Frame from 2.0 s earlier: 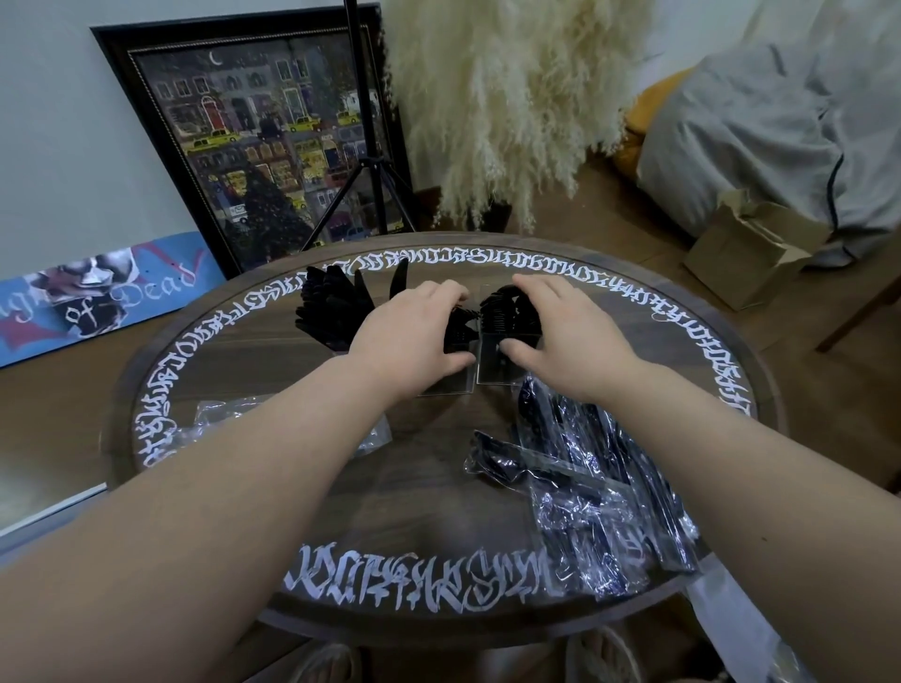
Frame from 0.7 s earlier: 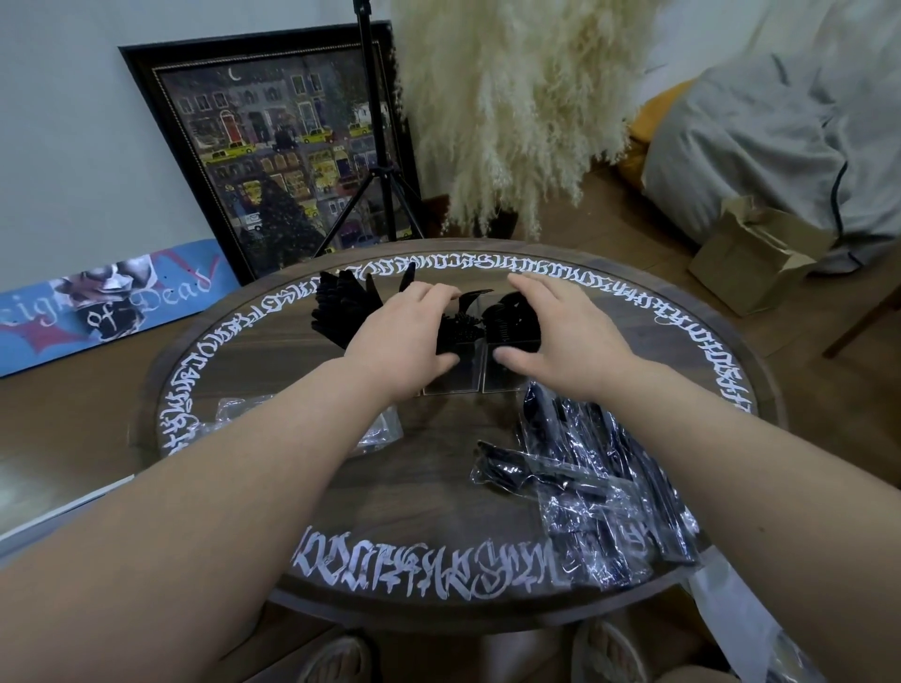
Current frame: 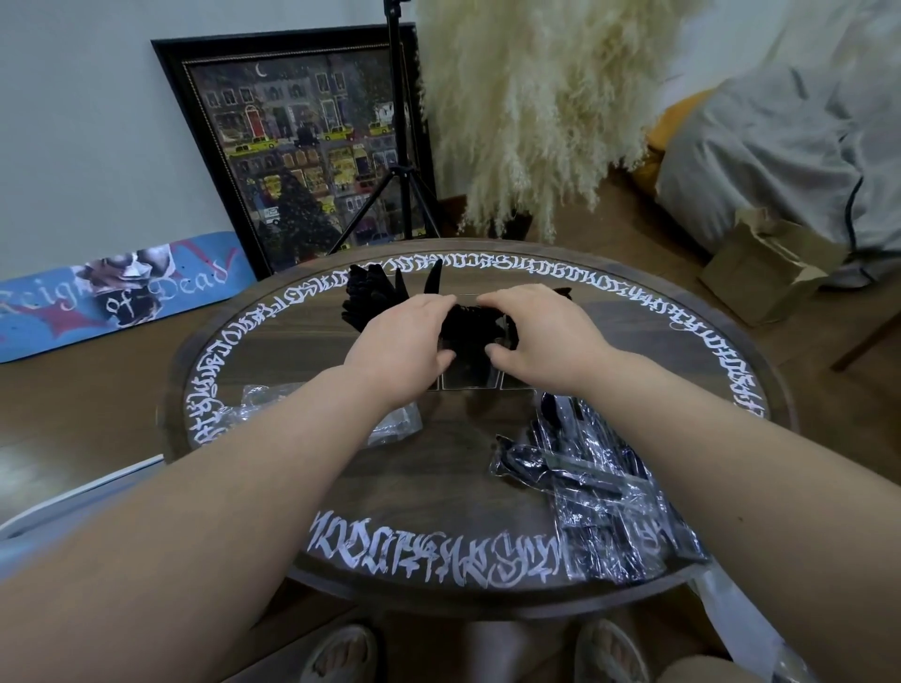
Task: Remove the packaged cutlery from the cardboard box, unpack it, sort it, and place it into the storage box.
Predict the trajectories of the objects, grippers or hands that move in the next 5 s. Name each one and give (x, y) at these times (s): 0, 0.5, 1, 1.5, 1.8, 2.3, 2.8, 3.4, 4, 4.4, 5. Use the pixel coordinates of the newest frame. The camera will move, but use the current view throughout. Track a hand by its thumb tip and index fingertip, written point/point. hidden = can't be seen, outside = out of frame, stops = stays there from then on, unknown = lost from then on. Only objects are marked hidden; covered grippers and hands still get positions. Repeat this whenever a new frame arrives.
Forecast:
clear plastic cutlery packet: (566, 472) (566, 472) (558, 489) (509, 473) (466, 476) (421, 479) (405, 466) (416, 472) (415, 472) (419, 460) (411, 459)
left hand: (453, 346)/(455, 288) (484, 445)/(483, 378) (526, 505)/(528, 444) (499, 475)/(500, 440) (452, 474)/(455, 442) (412, 483)/(413, 460) (396, 478)/(399, 447) (392, 475)/(411, 457) (378, 456)/(383, 414) (345, 456)/(365, 440) (340, 439)/(348, 442)
right hand: (484, 341)/(474, 292) (574, 417)/(564, 385) (593, 493)/(587, 471) (530, 480)/(531, 434) (513, 477)/(516, 437) (465, 456)/(468, 463) (509, 425)/(492, 423) (473, 449)/(460, 447) (482, 453)/(475, 454) (503, 443)/(493, 440) (487, 451)/(489, 451)

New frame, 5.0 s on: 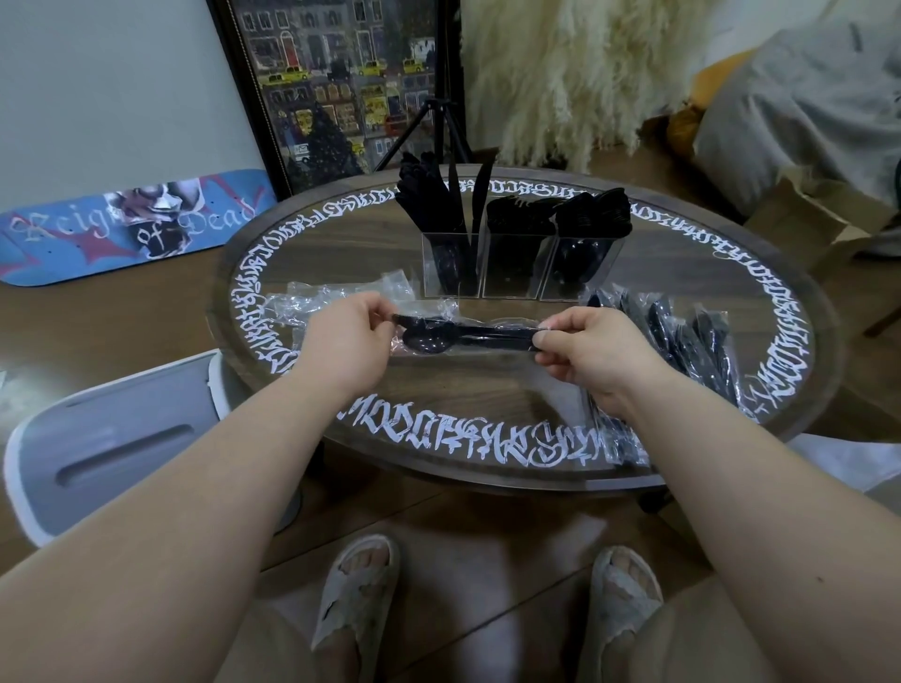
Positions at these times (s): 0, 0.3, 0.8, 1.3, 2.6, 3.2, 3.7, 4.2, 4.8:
clear plastic cutlery packet: (462, 335) (458, 332) (456, 334) (464, 343) (387, 335) (356, 334) stops
black plastic knife: hidden hidden hidden hidden (503, 303) (506, 352) (500, 357) (491, 361) (495, 354)
black plastic fork: hidden hidden hidden hidden (510, 308) (516, 366) (522, 375) (509, 359) (517, 354)
black plastic spoon: hidden hidden hidden hidden (510, 308) (519, 369) (529, 380) (518, 362) (525, 357)
left hand: (390, 317)/(398, 321) (372, 314)/(384, 307) (378, 320)/(386, 304) (427, 329)/(443, 309) (488, 299)/(479, 312) (501, 297)/(495, 295) (490, 291)/(497, 265) (479, 299)/(488, 260) (500, 300)/(518, 297)
right hand: (534, 339)/(537, 335) (531, 333)/(533, 326) (528, 331)/(538, 327) (526, 336)/(513, 329) (558, 342)/(541, 353) (496, 331)/(480, 314) (484, 322)/(480, 311) (497, 317)/(489, 311) (513, 307)/(499, 306)

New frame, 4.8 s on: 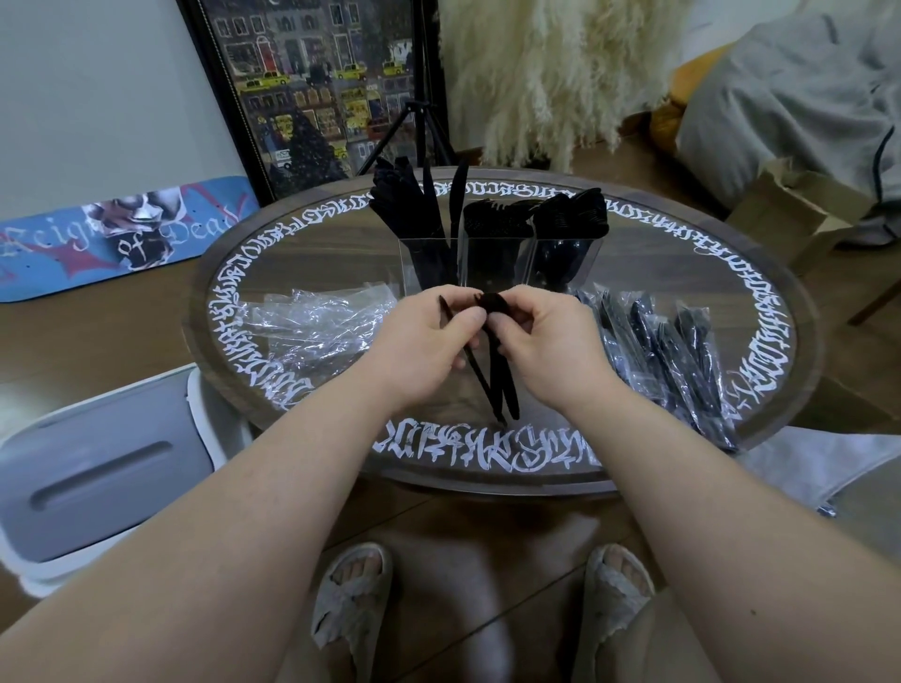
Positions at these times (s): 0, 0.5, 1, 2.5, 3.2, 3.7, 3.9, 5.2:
black plastic knife: (473, 360) (453, 377) (416, 237) hidden hidden hidden hidden hidden
black plastic fork: (496, 359) (506, 350) (530, 295) (492, 249) (511, 181) hidden hidden hidden
black plastic spoon: (504, 362) (508, 350) (532, 295) (530, 251) (600, 218) (660, 91) (644, 118) hidden
left hand: (476, 305)/(494, 302) (446, 314)/(461, 326) (416, 195)/(420, 179) (492, 185)/(503, 178) (509, 153)/(511, 157) (559, 205)/(544, 156) (569, 230)/(544, 185) (574, 302)/(560, 252)
right hand: (490, 312)/(476, 311) (510, 311)/(504, 315) (537, 247)/(523, 247) (524, 213)/(522, 206) (624, 167)/(612, 169) (732, 36)/(723, 40) (693, 77)/(685, 80) (653, 269)/(636, 245)

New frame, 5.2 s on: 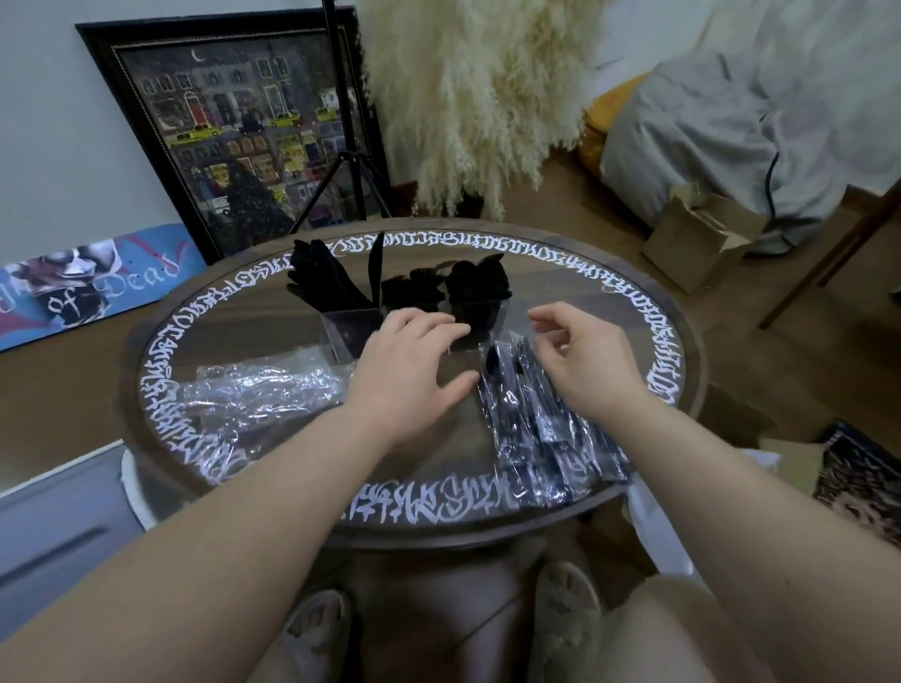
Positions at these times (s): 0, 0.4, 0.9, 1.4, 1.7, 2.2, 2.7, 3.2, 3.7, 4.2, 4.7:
clear plastic cutlery packet: (580, 430) (580, 430) (593, 392) (512, 421) (460, 424) (386, 431) (354, 444) (363, 445) (349, 442) (354, 433) (358, 431)
left hand: (475, 369)/(463, 322) (538, 459)/(540, 404) (563, 470)/(567, 420) (503, 412)/(500, 403) (454, 421)/(450, 413) (386, 426)/(386, 419) (360, 435)/(356, 430) (363, 431)/(360, 434) (358, 425)/(351, 429) (350, 422)/(353, 425) (345, 412)/(356, 381)
right hand: (540, 335)/(526, 312) (584, 431)/(632, 424) (600, 423)/(612, 428) (517, 423)/(517, 414) (489, 404)/(484, 408) (432, 391)/(423, 353) (389, 418)/(377, 405) (396, 418)/(388, 421) (364, 407)/(375, 395) (399, 410)/(393, 411) (407, 398)/(391, 400)

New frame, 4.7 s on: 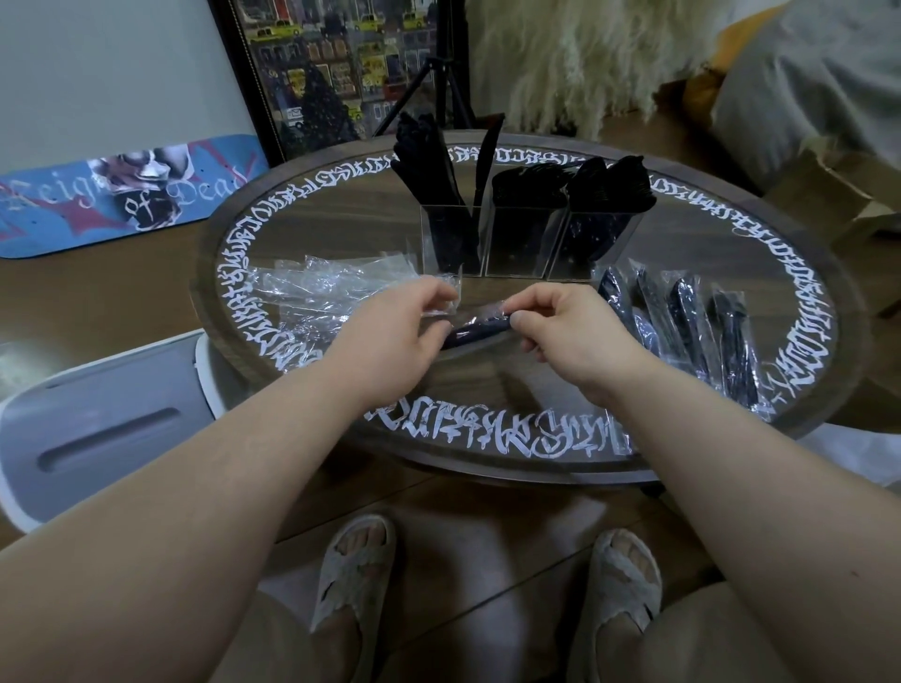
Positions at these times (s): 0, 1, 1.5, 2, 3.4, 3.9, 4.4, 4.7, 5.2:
clear plastic cutlery packet: (467, 332) (419, 311) (359, 324) (421, 344) stops
black plastic knife: hidden (484, 305) (536, 274) (512, 307) (489, 327) (479, 272) (465, 120) (462, 162) hidden
black plastic fork: hidden (484, 305) (538, 279) (515, 310) (546, 323) (558, 288) (568, 195) (566, 198) (559, 211)
black plastic spoon: hidden (484, 305) (538, 281) (515, 310) (542, 320) (546, 272) (560, 181) (557, 177) (541, 199)
left hand: (443, 316)/(457, 285) (431, 345)/(431, 311) (462, 298)/(448, 289) (501, 266)/(490, 262) (476, 260)/(500, 244) (469, 217)/(483, 211) (439, 49)/(441, 54) (461, 119)/(461, 138) (481, 161)/(483, 134)
right hand: (514, 312)/(498, 311) (543, 285)/(540, 287) (623, 274)/(616, 271) (564, 350)/(549, 342) (563, 268)/(551, 268) (596, 227)/(581, 207) (627, 144)/(618, 135) (613, 138)/(600, 133) (580, 161)/(566, 154)

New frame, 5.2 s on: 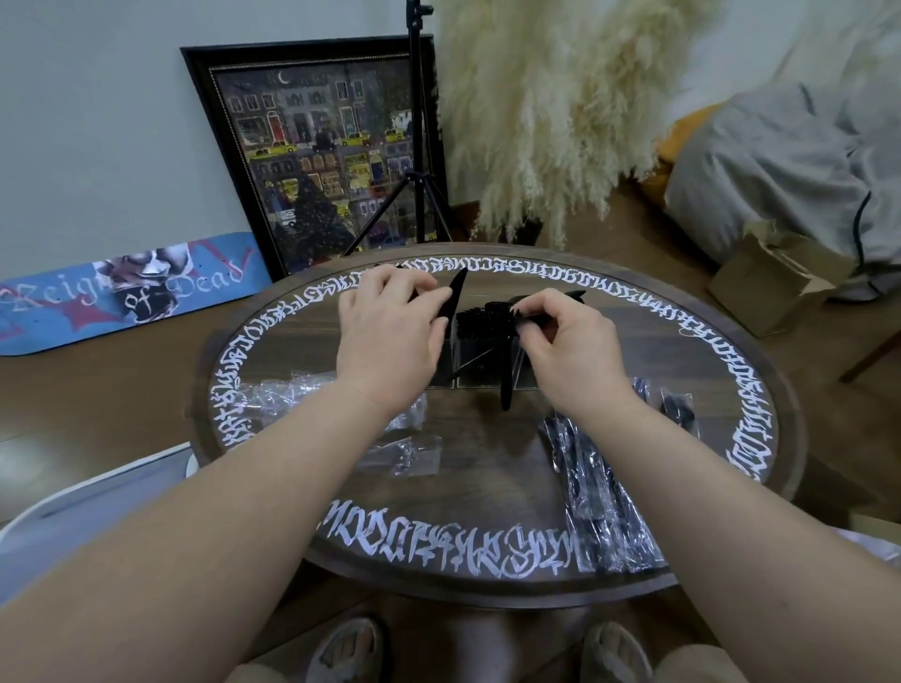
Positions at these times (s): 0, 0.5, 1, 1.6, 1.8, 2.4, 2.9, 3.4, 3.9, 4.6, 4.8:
black plastic fork: (508, 360) (471, 276) (472, 292) hidden hidden hidden hidden hidden hidden hidden hidden
black plastic spoon: (493, 351) (511, 331) (543, 327) (561, 340) (602, 302) (626, 278) (574, 275) (539, 300) hidden hidden hidden
left hand: (441, 316)/(443, 292) (459, 221)/(467, 212) (473, 257)/(479, 246) (479, 302)/(485, 270) (537, 301)/(537, 256) (523, 296)/(534, 283) (517, 300)/(528, 296) (507, 291)/(515, 283) (525, 346)/(519, 291) (578, 458)/(571, 392) (602, 502)/(594, 432)
right hand: (523, 318)/(509, 317) (562, 286)/(541, 281) (593, 285)/(576, 265) (608, 297)/(595, 287) (646, 269)/(636, 256) (684, 244)/(674, 233) (609, 242)/(601, 237) (551, 282)/(542, 277) (535, 327)/(538, 291) (603, 435)/(596, 396) (624, 488)/(625, 441)

